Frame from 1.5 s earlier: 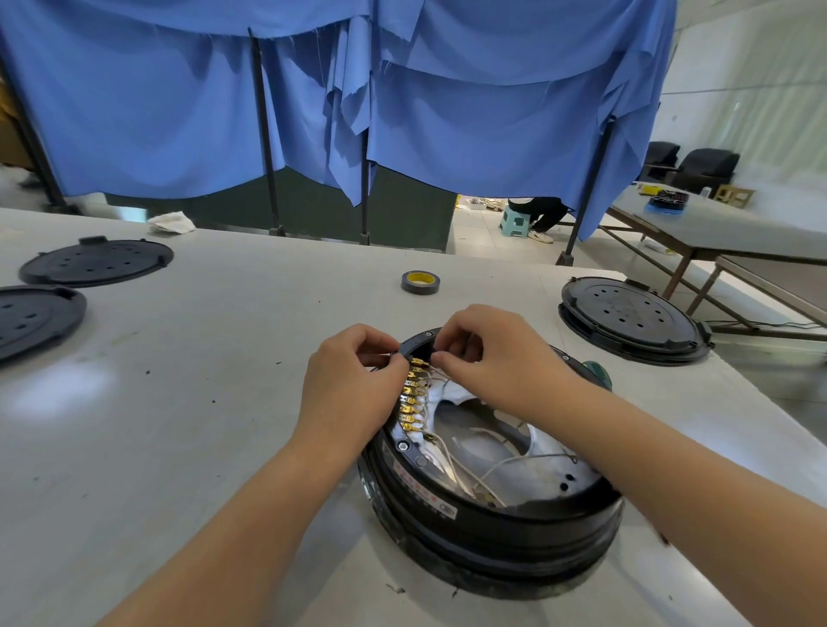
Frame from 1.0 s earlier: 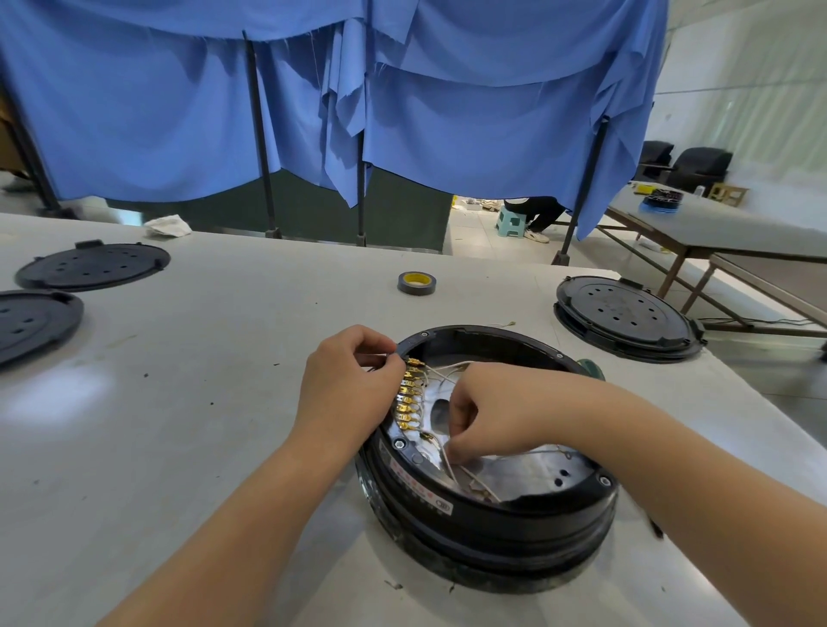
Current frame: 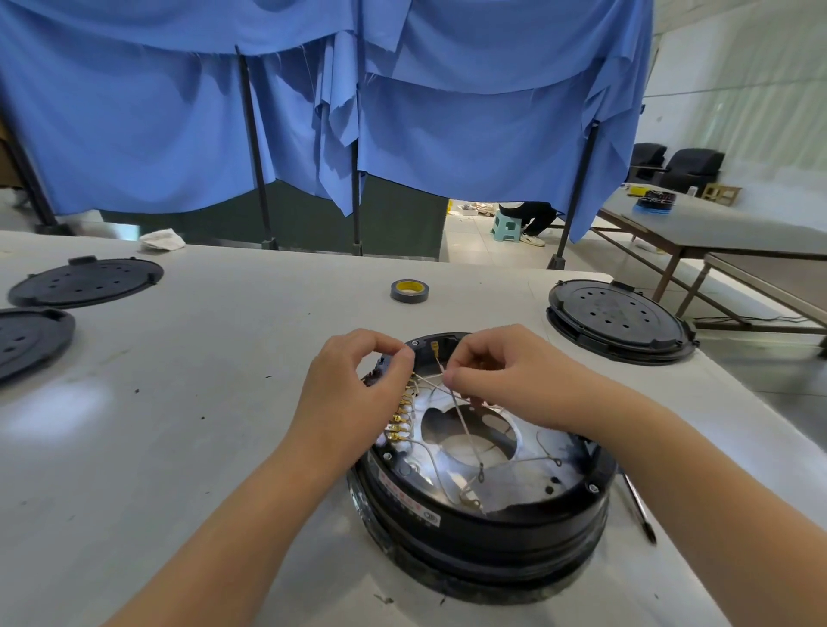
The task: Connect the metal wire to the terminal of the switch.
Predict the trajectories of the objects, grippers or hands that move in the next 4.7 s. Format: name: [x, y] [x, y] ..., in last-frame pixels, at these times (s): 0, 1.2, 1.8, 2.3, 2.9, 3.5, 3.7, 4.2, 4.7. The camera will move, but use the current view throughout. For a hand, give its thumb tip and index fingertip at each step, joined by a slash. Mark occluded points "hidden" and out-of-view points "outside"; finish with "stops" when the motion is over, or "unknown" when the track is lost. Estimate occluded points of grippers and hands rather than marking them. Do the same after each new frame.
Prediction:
short white wire with brass terminals: [459, 411] [446, 404] [496, 430] [534, 449] [535, 448] [558, 424] stops
left hand: [408, 350]/[412, 353] [465, 347]/[470, 345] [548, 403]/[571, 415] [546, 412]/[570, 419] [552, 411]/[575, 421] [548, 408]/[558, 423] [556, 405]/[561, 417] [561, 398]/[562, 406] [562, 407]/[562, 416]
right hand: [438, 372]/[443, 385] [574, 340]/[563, 361] [577, 357]/[555, 371] [578, 357]/[556, 368] [577, 364]/[557, 366] [574, 368]/[557, 368] [573, 366]/[555, 367] [571, 368]/[553, 368] [579, 365]/[558, 367]

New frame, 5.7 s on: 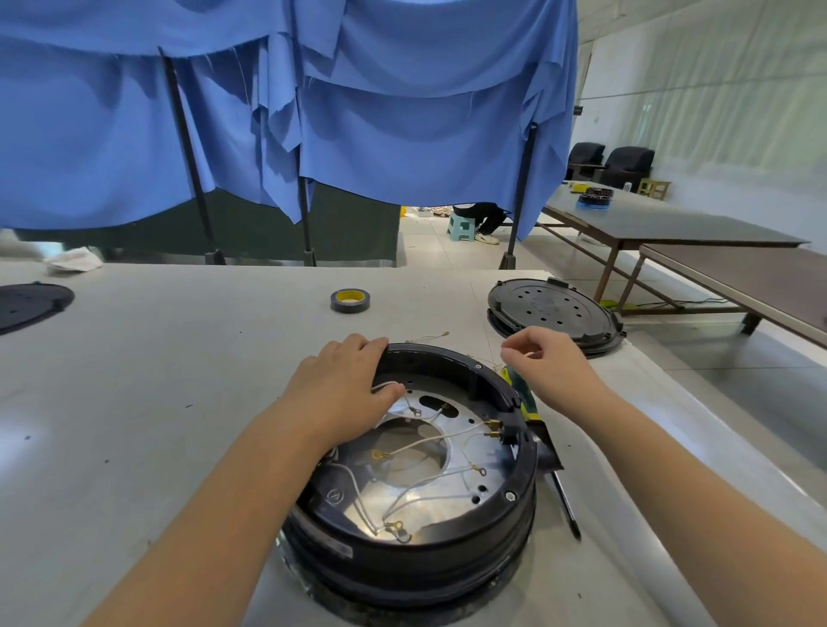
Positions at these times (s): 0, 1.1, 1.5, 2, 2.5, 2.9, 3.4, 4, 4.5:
short white wire with brass terminals: hidden [460, 291] [405, 328] [381, 347] [383, 366] [366, 389] [348, 396] stops
left hand: [405, 378]/[390, 333] [405, 370]/[389, 331] [406, 342]/[396, 344] [383, 349]/[378, 365] [381, 361]/[377, 377] [321, 376]/[300, 382] [320, 381]/[299, 390] [320, 380]/[299, 392] [317, 379]/[317, 374]
right hand: [502, 347]/[498, 347] [458, 295]/[458, 292] [406, 332]/[406, 330] [375, 343]/[377, 350] [381, 357]/[379, 365] [361, 383]/[357, 392] [341, 397]/[336, 407] stops

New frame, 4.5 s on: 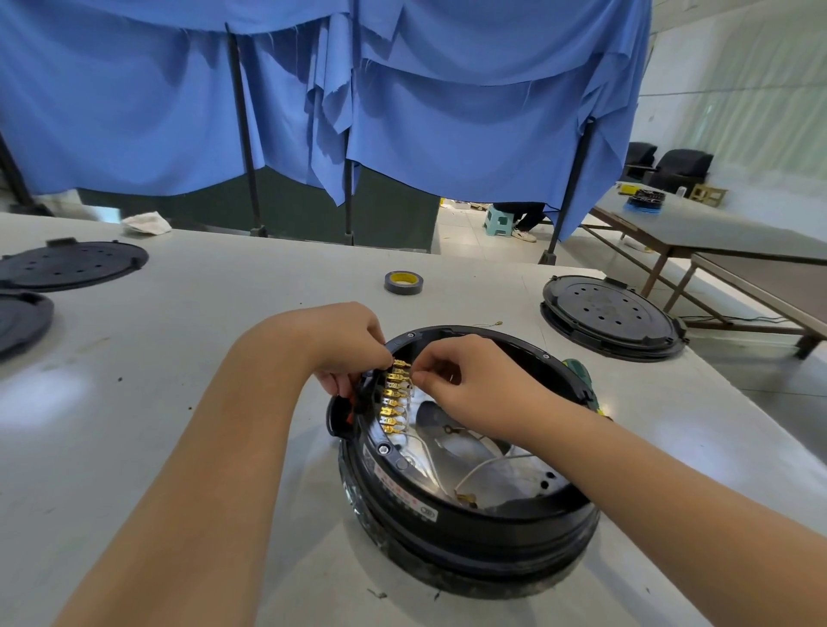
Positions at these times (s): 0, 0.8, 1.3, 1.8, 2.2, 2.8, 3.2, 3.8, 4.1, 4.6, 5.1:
round black appliance housing: [468, 462] [469, 462] [471, 461] [471, 460] [469, 460] [469, 461] [467, 463] [419, 441] [417, 440] [419, 440] [443, 441]
short white wire with brass terminals: [411, 372] [407, 372] [405, 370] [405, 370] [404, 372] [403, 373] [403, 373] [419, 350] stops
short white wire with brass terminals: hidden hidden hidden hidden hidden hidden hidden [535, 359] [535, 359] [528, 338] [521, 317]
left hand: [386, 353]/[384, 349] [384, 352]/[381, 356] [382, 353]/[382, 357] [383, 352]/[380, 355] [381, 352]/[378, 356] [380, 353]/[376, 358] [380, 355]/[379, 361] [338, 344]/[341, 349] [339, 342]/[344, 346] [337, 339]/[342, 347] [355, 348]/[352, 354]
right hand: [413, 373]/[404, 379] [405, 375]/[401, 384] [406, 368]/[401, 378] [403, 369]/[403, 383] [407, 373]/[406, 388] [405, 376]/[407, 388] [403, 374]/[404, 388] [519, 326]/[513, 329] [537, 346]/[528, 347] [517, 342]/[509, 349] [517, 303]/[515, 306]

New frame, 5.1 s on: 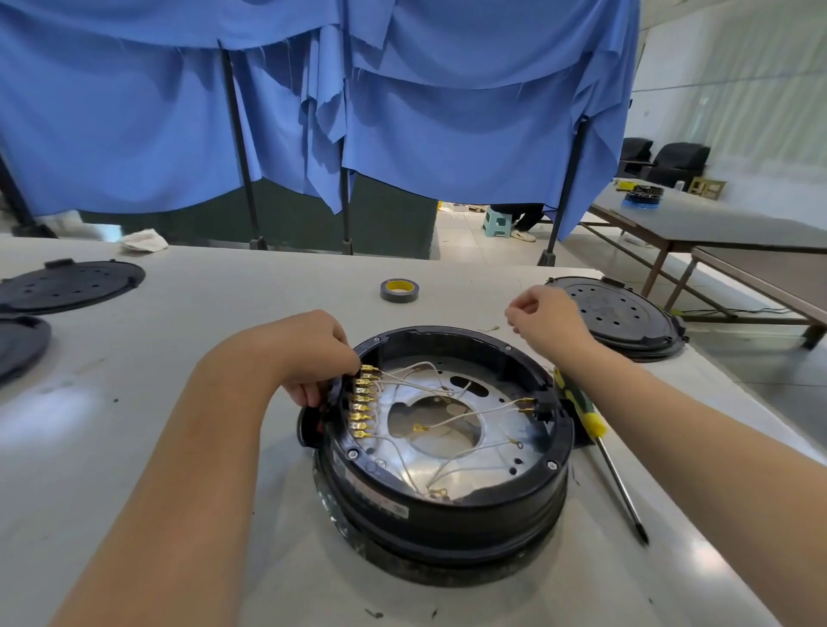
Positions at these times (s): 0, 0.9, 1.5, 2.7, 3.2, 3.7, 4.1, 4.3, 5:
round black appliance housing: [441, 452] [458, 452] stops
short white wire with brass terminals: [516, 323] [382, 391] [385, 391] [386, 393] [382, 392] [380, 391] [398, 381] [421, 384] [421, 384]
left hand: [349, 362]/[346, 367] [366, 366]/[352, 379] [362, 366]/[352, 382] [360, 367]/[346, 388] [358, 365]/[348, 385] [359, 365]/[347, 386] [356, 365]/[351, 384] stops
right hand: [511, 308]/[510, 311] [381, 391]/[377, 391] [387, 395]/[384, 399] [382, 401]/[382, 401] [376, 398]/[376, 398] [372, 392]/[374, 398] [391, 362]/[394, 377] [423, 332]/[426, 341] [552, 373]/[554, 374]

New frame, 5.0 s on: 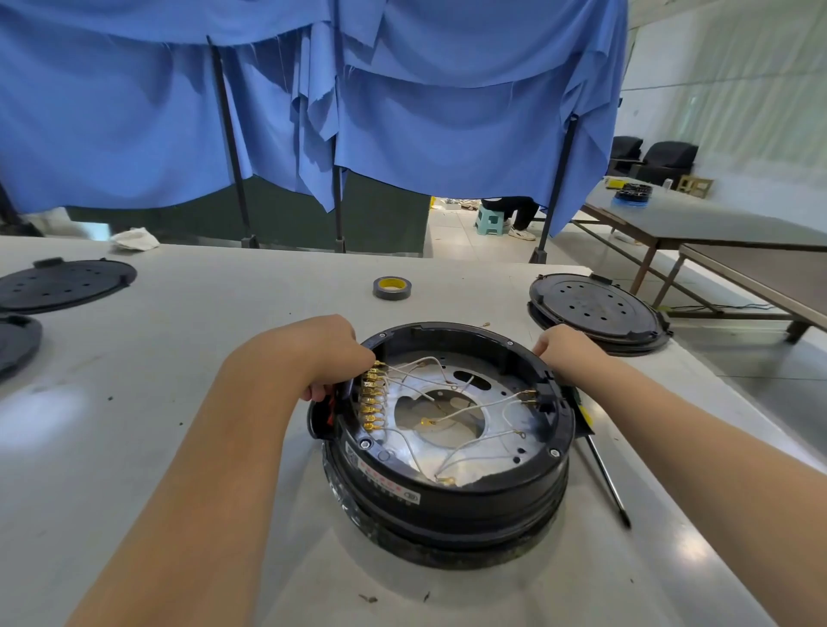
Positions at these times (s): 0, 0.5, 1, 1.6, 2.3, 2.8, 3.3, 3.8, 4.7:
short white wire with brass terminals: hidden [511, 322] [437, 305] [404, 361] [399, 394] [391, 411] [388, 412] [385, 413] [409, 413]
left hand: [356, 355]/[348, 372] [353, 357]/[346, 370] [366, 353]/[355, 359] [408, 341]/[403, 346] [367, 374]/[333, 383] [366, 392]/[329, 407] [366, 392]/[329, 408] [367, 393]/[328, 406] [388, 325]/[367, 328]
right hand: [542, 367]/[544, 368] [521, 329]/[523, 337] [442, 320]/[435, 319] [409, 387]/[403, 390] [402, 394]/[396, 399] [396, 411]/[392, 419] [389, 413]/[384, 421] [381, 413]/[374, 414] [417, 368]/[410, 371]

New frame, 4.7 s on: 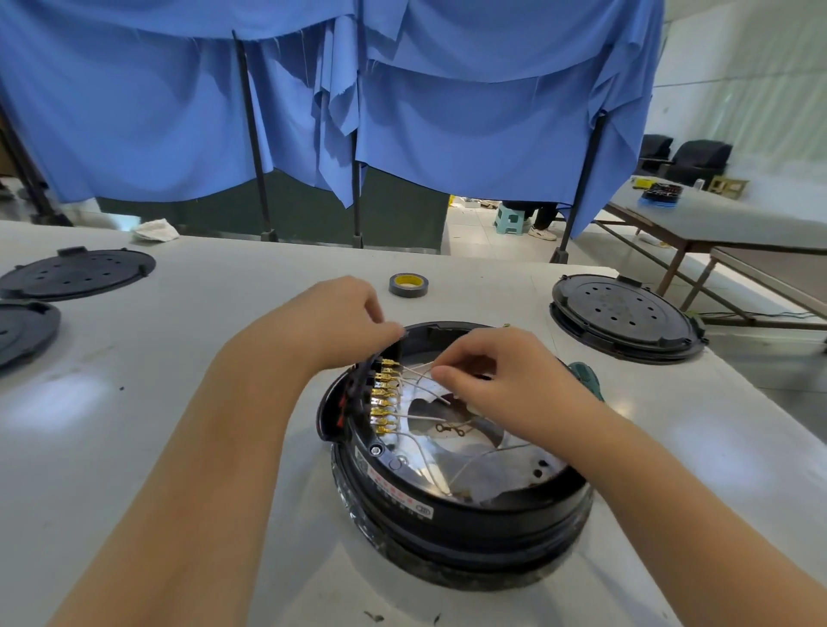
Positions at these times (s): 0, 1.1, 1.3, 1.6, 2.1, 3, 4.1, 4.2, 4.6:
short white wire with brass terminals: hidden hidden hidden [496, 320] [457, 339] [485, 351] [518, 388] [524, 395] [542, 396]
left hand: [403, 323]/[381, 325] [468, 348]/[444, 308] [466, 347]/[444, 310] [464, 354]/[445, 316] [471, 342]/[462, 315] [470, 346]/[471, 354] [515, 381]/[521, 392] [521, 388]/[526, 397] [533, 387]/[539, 398]
right hand: [432, 370]/[425, 373] [507, 330]/[498, 331] [509, 327]/[497, 330] [507, 322]/[506, 328] [475, 337]/[468, 337] [505, 350]/[500, 349] [566, 327]/[531, 325] [567, 326]/[533, 327] [568, 325]/[534, 334]

